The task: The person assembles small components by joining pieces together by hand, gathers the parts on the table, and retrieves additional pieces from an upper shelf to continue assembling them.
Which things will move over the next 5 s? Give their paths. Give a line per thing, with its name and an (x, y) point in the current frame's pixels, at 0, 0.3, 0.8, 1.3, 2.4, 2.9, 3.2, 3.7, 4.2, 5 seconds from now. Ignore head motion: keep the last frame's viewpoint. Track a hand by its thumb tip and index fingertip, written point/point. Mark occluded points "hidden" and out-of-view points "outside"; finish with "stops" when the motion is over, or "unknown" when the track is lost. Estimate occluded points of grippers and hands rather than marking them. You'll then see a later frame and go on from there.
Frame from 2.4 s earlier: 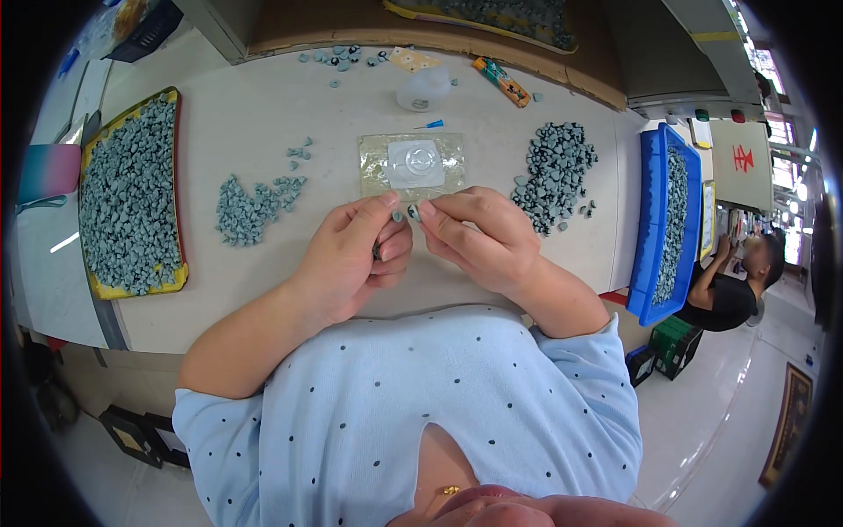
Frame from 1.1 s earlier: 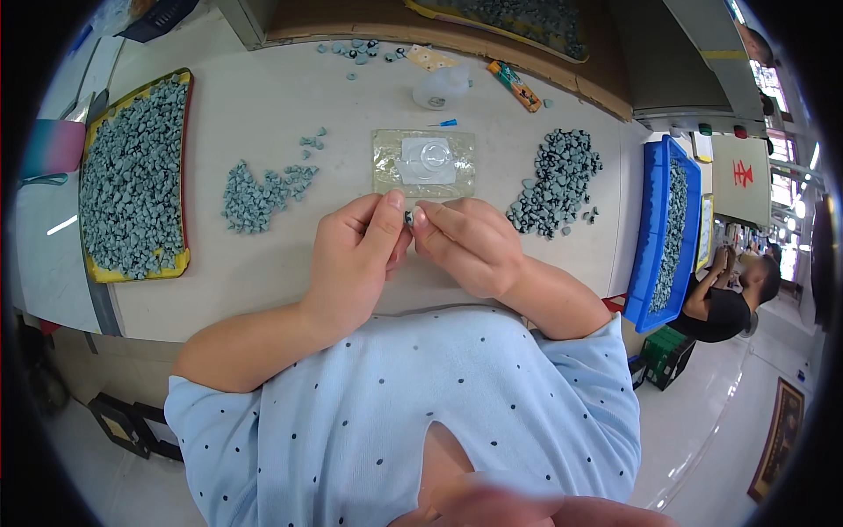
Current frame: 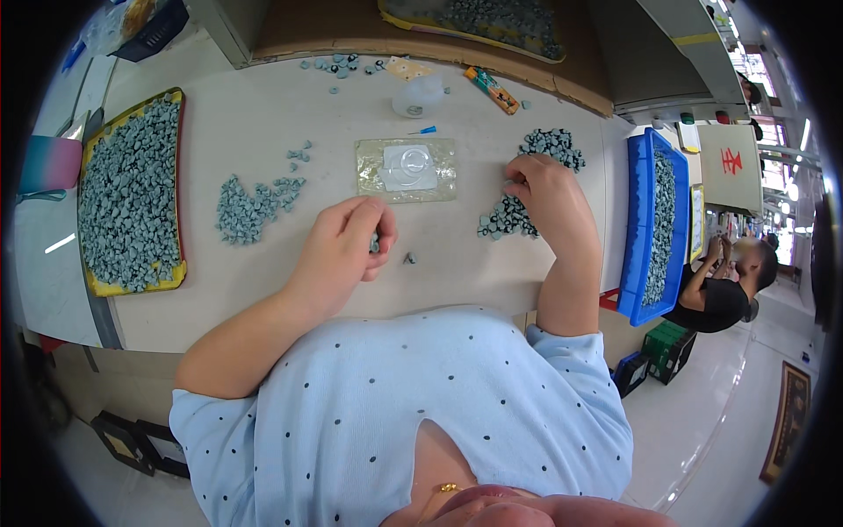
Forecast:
handful of small grey-blue parts: (374, 242) (375, 231) (375, 232) (368, 223) hidden (358, 243) (353, 248) hidden hidden (342, 232)
small grey-blue and black piece: hidden (456, 195) (415, 211) (429, 172) (410, 195) (377, 211) (369, 215) (369, 224) (363, 223) (374, 225)
left hand: (383, 198)/(389, 238) (394, 207)/(411, 218) (402, 208)/(417, 219) (389, 202)/(409, 201) (367, 173)/(373, 223) (364, 178)/(354, 234) (362, 181)/(352, 237) (351, 188)/(364, 245) (343, 190)/(362, 248) (376, 199)/(368, 252)
right hand: (514, 185)/(514, 173) (468, 196)/(466, 182) (426, 219)/(430, 205) (444, 186)/(440, 173) (415, 206)/(420, 193) (398, 222)/(397, 212) (388, 225)/(388, 214) (380, 233)/(380, 228) (370, 238)/(371, 226) (435, 183)/(427, 170)

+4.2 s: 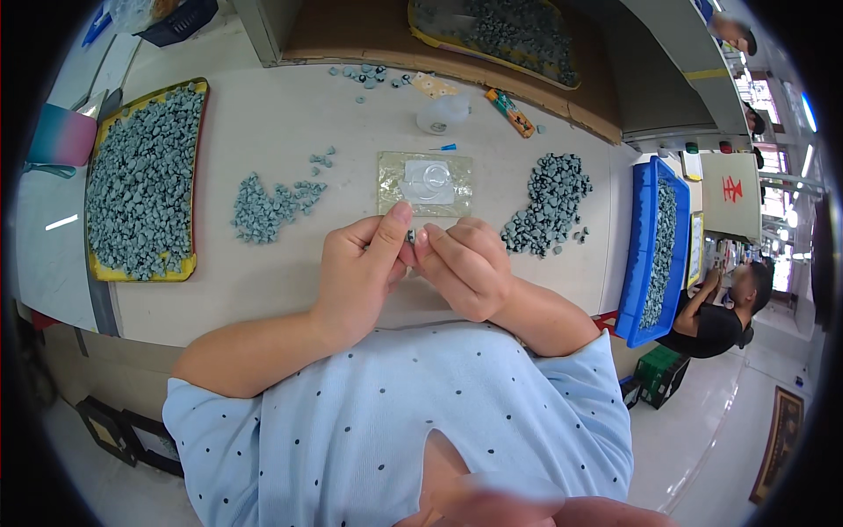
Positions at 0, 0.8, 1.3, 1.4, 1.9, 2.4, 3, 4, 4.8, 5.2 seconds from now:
handful of small grey-blue parts: hidden (384, 243) (390, 230) (387, 228) (406, 246) (387, 233) (384, 259) (393, 244) (371, 238) (360, 235)
small grey-blue and black piece: (411, 237) (407, 256) stops
small grey-blue and black piece: hidden hidden hidden hidden (477, 188) (447, 202) (449, 179) (442, 201) (408, 222) (403, 227)
left hand: (398, 204)/(408, 260) (422, 215)/(406, 265) (400, 192)/(410, 218) (395, 190)/(408, 210) (422, 210)/(432, 230) (411, 207)/(429, 210) (412, 216)/(433, 212) (406, 193)/(400, 226) (399, 205)/(388, 241) (391, 207)/(385, 248)
right hand: (414, 251)/(420, 240) (479, 205)/(475, 193) (541, 172)/(541, 161) (541, 173)/(539, 161) (480, 196)/(476, 187) (456, 215)/(453, 195) (467, 201)/(460, 181) (444, 214)/(453, 205) (421, 225)/(424, 227) (412, 233)/(415, 222)

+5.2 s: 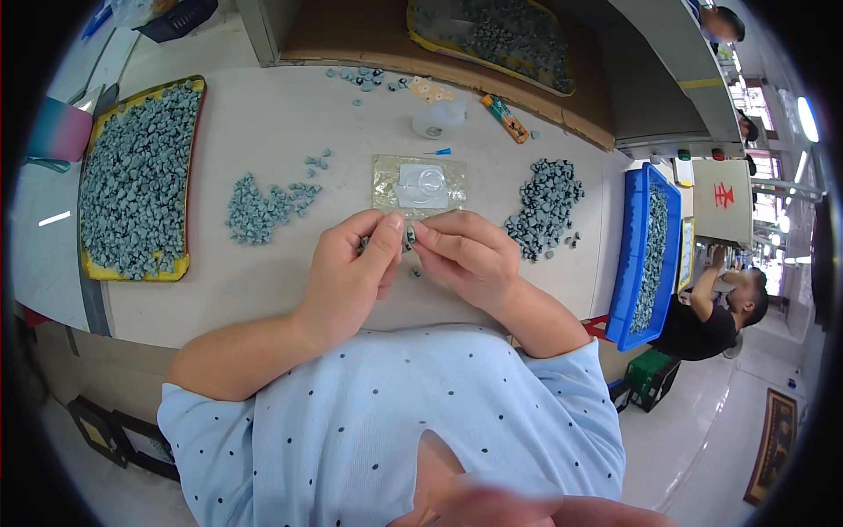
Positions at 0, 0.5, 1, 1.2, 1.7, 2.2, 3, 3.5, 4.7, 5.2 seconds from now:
handful of small grey-blue parts: (365, 244) (374, 231) (404, 228) (392, 222) (392, 227) (385, 224) (379, 224) hidden (387, 263) (379, 246)
small grey-blue and black piece: hidden hidden hidden (520, 189) (433, 230) (433, 222) (443, 185) (440, 183) (423, 222) (418, 224)
left hand: (396, 216)/(389, 257) (405, 209)/(394, 243) (405, 215)/(421, 231) (401, 212)/(424, 214) (420, 222)/(429, 221) (416, 224)/(424, 214) (408, 221)/(418, 212) (390, 197)/(392, 233) (408, 214)/(412, 244) (399, 209)/(398, 240)
right hand: (416, 242)/(420, 232) (455, 226)/(443, 213) (529, 198)/(527, 184) (521, 192)/(519, 177) (447, 236)/(442, 221) (445, 230)/(445, 220) (456, 203)/(453, 188) (454, 198)/(455, 191) (433, 234)/(436, 225) (421, 235)/(429, 224)

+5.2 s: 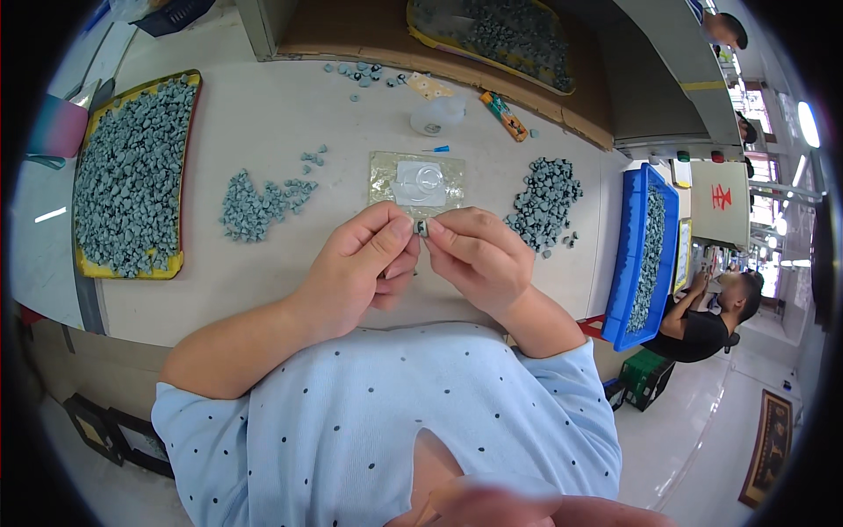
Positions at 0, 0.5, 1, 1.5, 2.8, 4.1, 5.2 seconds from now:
handful of small grey-blue parts: (381, 253) (373, 235) (374, 234) (376, 234) (376, 232) (365, 220) (355, 230)
small grey-blue and black piece: (421, 228) (418, 226) (420, 247) (421, 265) stops
small grey-blue and black piece: hidden hidden hidden (512, 187) (443, 187) (437, 199) (403, 228)
left hand: (403, 214)/(402, 246) (400, 219)/(401, 243) (399, 220)/(393, 247) (389, 201)/(399, 215) (401, 227)/(416, 236) (392, 207)/(397, 213) (385, 217)/(387, 234)
right hand: (425, 240)/(434, 230) (422, 239)/(427, 229) (533, 189)/(531, 176) (514, 194)/(514, 181) (453, 204)/(454, 190) (443, 205)/(440, 200) (411, 235)/(416, 230)

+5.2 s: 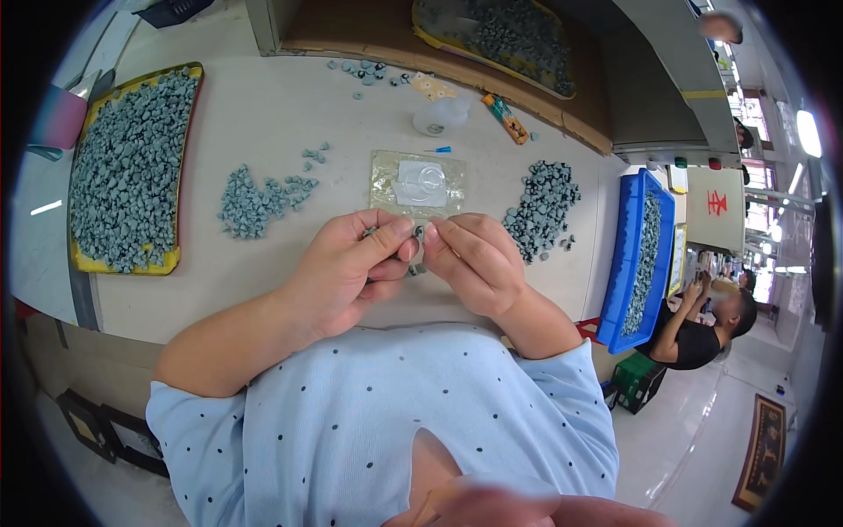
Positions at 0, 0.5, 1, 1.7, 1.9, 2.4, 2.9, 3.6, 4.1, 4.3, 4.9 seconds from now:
handful of small grey-blue parts: (370, 233) (371, 238) (359, 244) (357, 247) (359, 247) (362, 237) (347, 217) (378, 238) (368, 234) (370, 239) (376, 253)
small grey-blue and black piece: (420, 232) (427, 235) (417, 235) (414, 234) (414, 235) (405, 243) (405, 243) hidden hidden hidden hidden
small grey-blue and black piece: hidden hidden hidden hidden hidden hidden (514, 180) (424, 235) (454, 190) (446, 188) (458, 197)
left hand: (402, 220)/(403, 238) (403, 227)/(406, 239) (397, 232)/(396, 239) (390, 232)/(394, 241) (392, 233)/(395, 242) (398, 228)/(394, 242) (380, 201)/(390, 201) (416, 227)/(414, 241) (402, 221)/(412, 234) (400, 223)/(414, 229) (390, 202)/(392, 243)
right hand: (426, 239)/(433, 235) (424, 244)/(437, 232) (412, 254)/(422, 233) (405, 249)/(419, 237) (409, 244)/(424, 236) (543, 183)/(540, 166) (514, 188)/(521, 174) (436, 254)/(436, 244) (465, 209)/(467, 200) (460, 208)/(458, 196) (464, 207)/(465, 205)

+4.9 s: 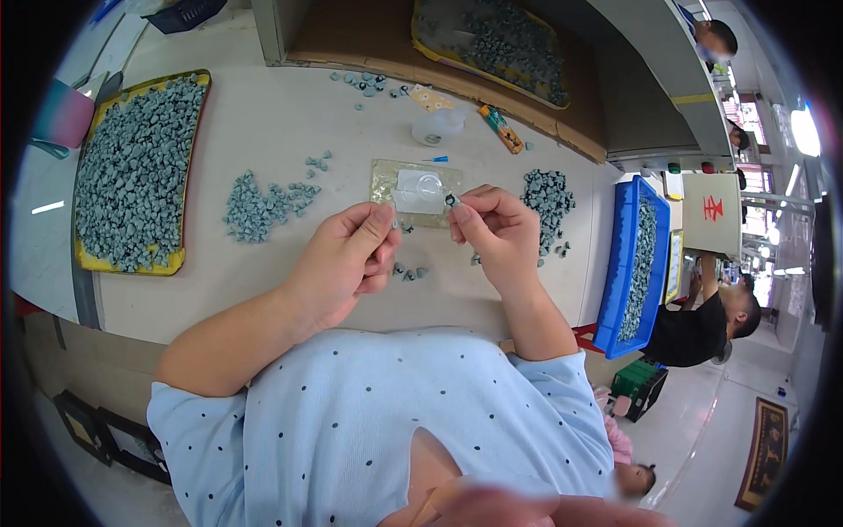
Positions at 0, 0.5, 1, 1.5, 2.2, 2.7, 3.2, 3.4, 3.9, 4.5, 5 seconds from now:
handful of small grey-blue parts: (376, 250) (380, 261) (384, 257) (378, 255) (369, 253) (378, 248) (386, 245) (392, 247) (392, 247) (392, 246) (392, 234)
small grey-blue and black piece: (450, 200) (414, 230) (432, 222) (421, 229) (411, 236) (425, 240) hidden hidden hidden hidden hidden
small grey-blue and black piece: hidden hidden hidden hidden hidden hidden hidden hidden (475, 224) (434, 249) (450, 197)
left hand: (389, 204)/(390, 240) (393, 208)/(391, 248) (395, 209)/(406, 237) (403, 215)/(407, 241) (400, 226)/(399, 249) (420, 232)/(406, 241) (420, 236)/(406, 257) (404, 220)/(420, 238) (426, 223)/(431, 243) (429, 240)/(425, 255) (417, 228)/(424, 234)
right hand: (456, 209)/(457, 207) (421, 242)/(428, 232) (438, 234)/(442, 223) (430, 244)/(433, 235) (414, 252)/(418, 239) (427, 245)/(434, 242) (545, 184)/(542, 173) (540, 185)/(539, 172) (467, 231)/(475, 213) (439, 257)/(441, 248) (463, 216)/(460, 201)

